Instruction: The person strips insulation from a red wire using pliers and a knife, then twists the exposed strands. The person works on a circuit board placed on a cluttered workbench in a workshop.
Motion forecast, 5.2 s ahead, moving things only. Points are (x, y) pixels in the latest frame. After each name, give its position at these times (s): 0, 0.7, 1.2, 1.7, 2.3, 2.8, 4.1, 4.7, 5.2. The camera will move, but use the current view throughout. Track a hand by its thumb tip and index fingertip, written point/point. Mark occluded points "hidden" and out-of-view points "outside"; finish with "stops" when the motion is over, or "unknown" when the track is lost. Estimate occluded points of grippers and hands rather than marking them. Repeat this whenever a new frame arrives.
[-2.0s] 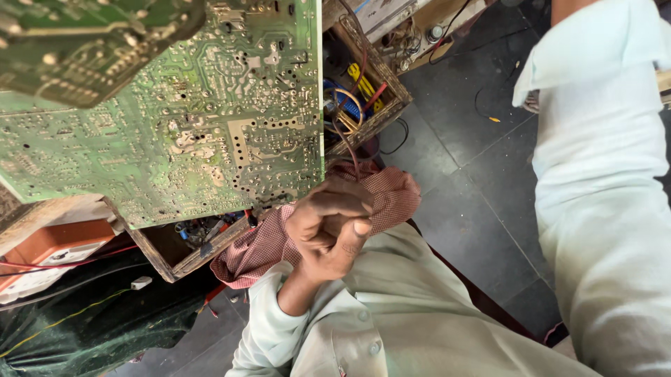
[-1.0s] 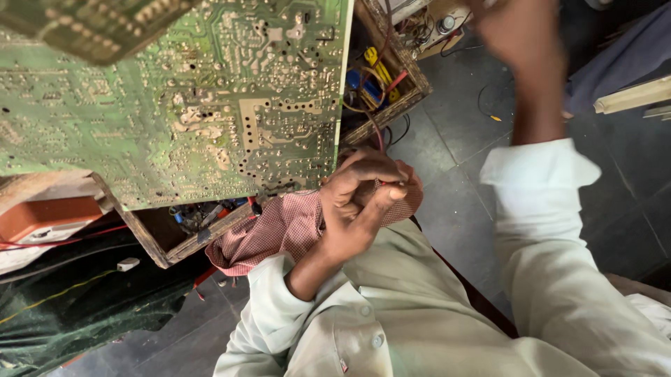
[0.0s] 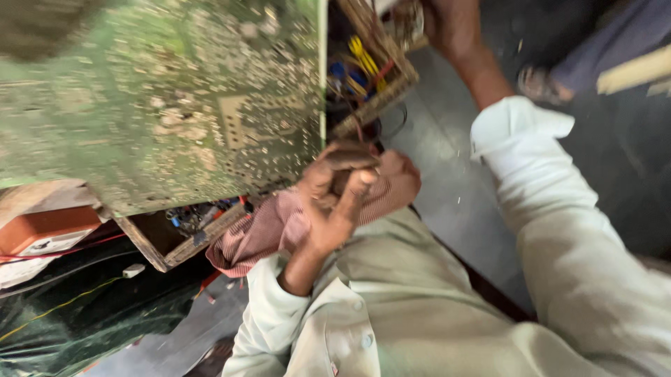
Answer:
red wire: (360, 128) hidden hidden hidden hidden (401, 118) (385, 116) (397, 120) (393, 121)
thin metal knife: hidden (386, 114) (376, 112) (391, 112) (469, 127) (482, 166) (470, 129) (471, 160) (474, 152)
left hand: (372, 170)/(372, 163) (417, 152)/(420, 141) (408, 131)/(411, 118) (403, 139)/(407, 124) (408, 126)/(413, 114) (394, 129)/(409, 116) (384, 130)/(399, 117) (396, 136)/(396, 119) (389, 138)/(396, 118)

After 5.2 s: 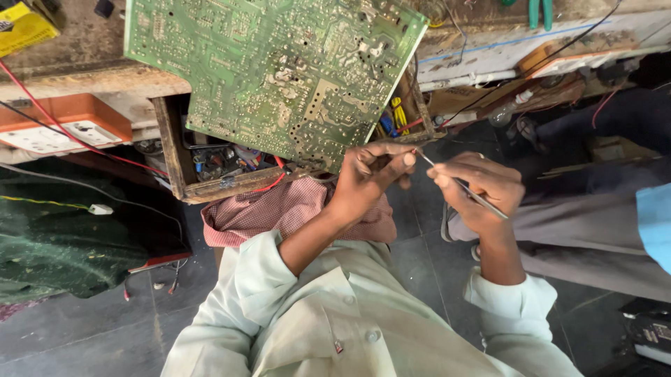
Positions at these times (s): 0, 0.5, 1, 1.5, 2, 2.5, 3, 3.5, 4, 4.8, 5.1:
red wire: (413, 151) (372, 125) (350, 99) (372, 133) (377, 137) (386, 141) (395, 144) (394, 151) (401, 151) (392, 159) (386, 163)
thin metal knife: (462, 185) (436, 160) (428, 132) (438, 121) (442, 130) (449, 145) (468, 135) hidden hidden hidden hidden
left hand: (407, 160)/(415, 151) (366, 133)/(370, 122) (350, 107)/(353, 95) (365, 101)/(377, 96) (373, 110)/(383, 102) (380, 125)/(385, 116) (375, 168)/(378, 161) (362, 182)/(361, 174) (380, 188)/(379, 182) (399, 215)/(397, 193) (400, 224)/(410, 210)
right hand: (441, 168)/(442, 157) (415, 150)/(420, 137) (399, 127)/(402, 113) (407, 113)/(406, 98) (414, 120)/(414, 106) (421, 131)/(423, 122) (454, 116)/(457, 107) (448, 108)/(439, 90) unknown

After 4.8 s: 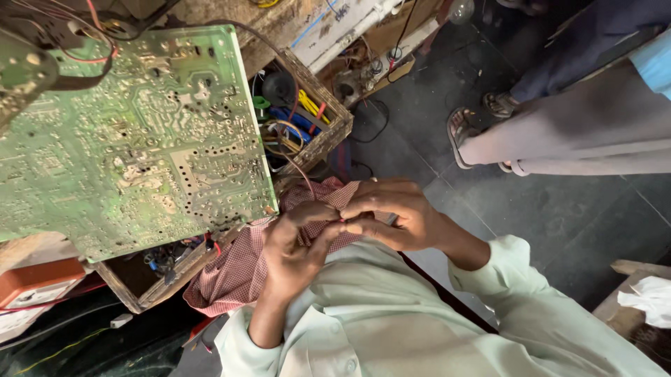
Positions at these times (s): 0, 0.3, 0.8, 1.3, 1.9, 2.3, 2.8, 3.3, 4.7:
thin metal knife: hidden hidden hidden hidden (321, 108) (413, 148) (368, 174) (358, 192) (354, 207)
left hand: (344, 226)/(326, 209) (352, 233)/(350, 219) (347, 240)/(362, 224) (360, 234)/(356, 220) (332, 218)/(330, 206) (333, 207)/(336, 187) (326, 195)/(329, 181) (331, 197)/(335, 185) (342, 211)/(338, 201)
right hand: (351, 229)/(346, 209) (368, 230)/(364, 220) (376, 223)/(379, 226) (353, 147)/(360, 141) (334, 120)/(331, 111) (434, 152)/(443, 151) (383, 180)/(376, 167) (373, 194)/(367, 185) (364, 217)/(357, 204)

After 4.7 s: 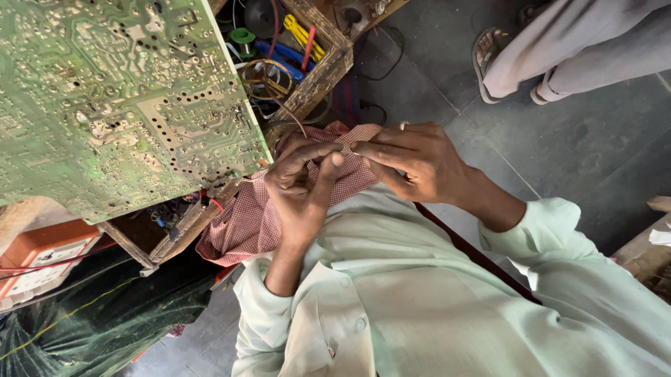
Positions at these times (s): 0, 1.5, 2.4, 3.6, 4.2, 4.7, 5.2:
red wire: (294, 118) (278, 135) (240, 126) (243, 127) (250, 133) (260, 125) (264, 123)
thin metal knife: (354, 153) (327, 120) (227, 126) (316, 134) (306, 171) (308, 119) (327, 97)
left hand: (341, 157)/(336, 146) (275, 149)/(272, 124) (233, 142)/(245, 118) (299, 161)/(275, 135) (316, 172)/(257, 136) (332, 171)/(284, 136) (353, 180)/(302, 135)
right hand: (367, 163)/(357, 149) (341, 131)/(331, 113) (255, 133)/(232, 132) (316, 131)/(306, 123) (315, 155)/(298, 166) (322, 159)/(311, 170) (337, 159)/(322, 168)

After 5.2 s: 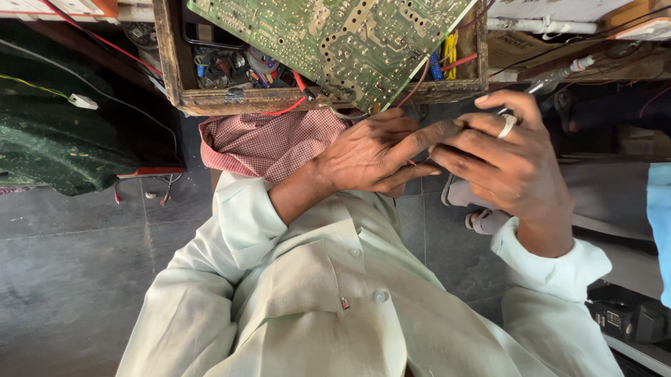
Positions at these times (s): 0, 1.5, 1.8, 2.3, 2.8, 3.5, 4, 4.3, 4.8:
red wire: (416, 86) (414, 94) (415, 95) (418, 97) (422, 94) (413, 111) (411, 122) (403, 124) (405, 122)
thin metal knife: (501, 111) (480, 156) (474, 150) (475, 155) (481, 162) (434, 185) (427, 179) (431, 174) (433, 180)
left hand: (430, 179)/(445, 119) (416, 180)/(449, 151) (411, 176)/(447, 153) (414, 181)/(452, 154) (414, 189)/(442, 154) (400, 176)/(430, 162) (396, 177)/(412, 155) (385, 169)/(403, 154) (384, 177)/(399, 158)
right hand: (451, 156)/(437, 153) (452, 174)/(448, 173) (441, 171)/(436, 168) (442, 174)/(437, 173) (461, 167)/(461, 162) (434, 186)/(438, 181) (428, 179)/(428, 175) (410, 175)/(404, 170) (407, 182)/(400, 177)

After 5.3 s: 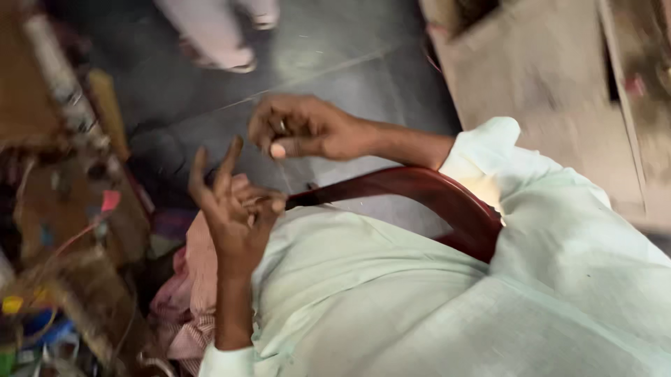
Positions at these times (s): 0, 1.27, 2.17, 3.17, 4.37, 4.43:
left hand: (292, 201)/(234, 151) (311, 171)/(317, 180) stops

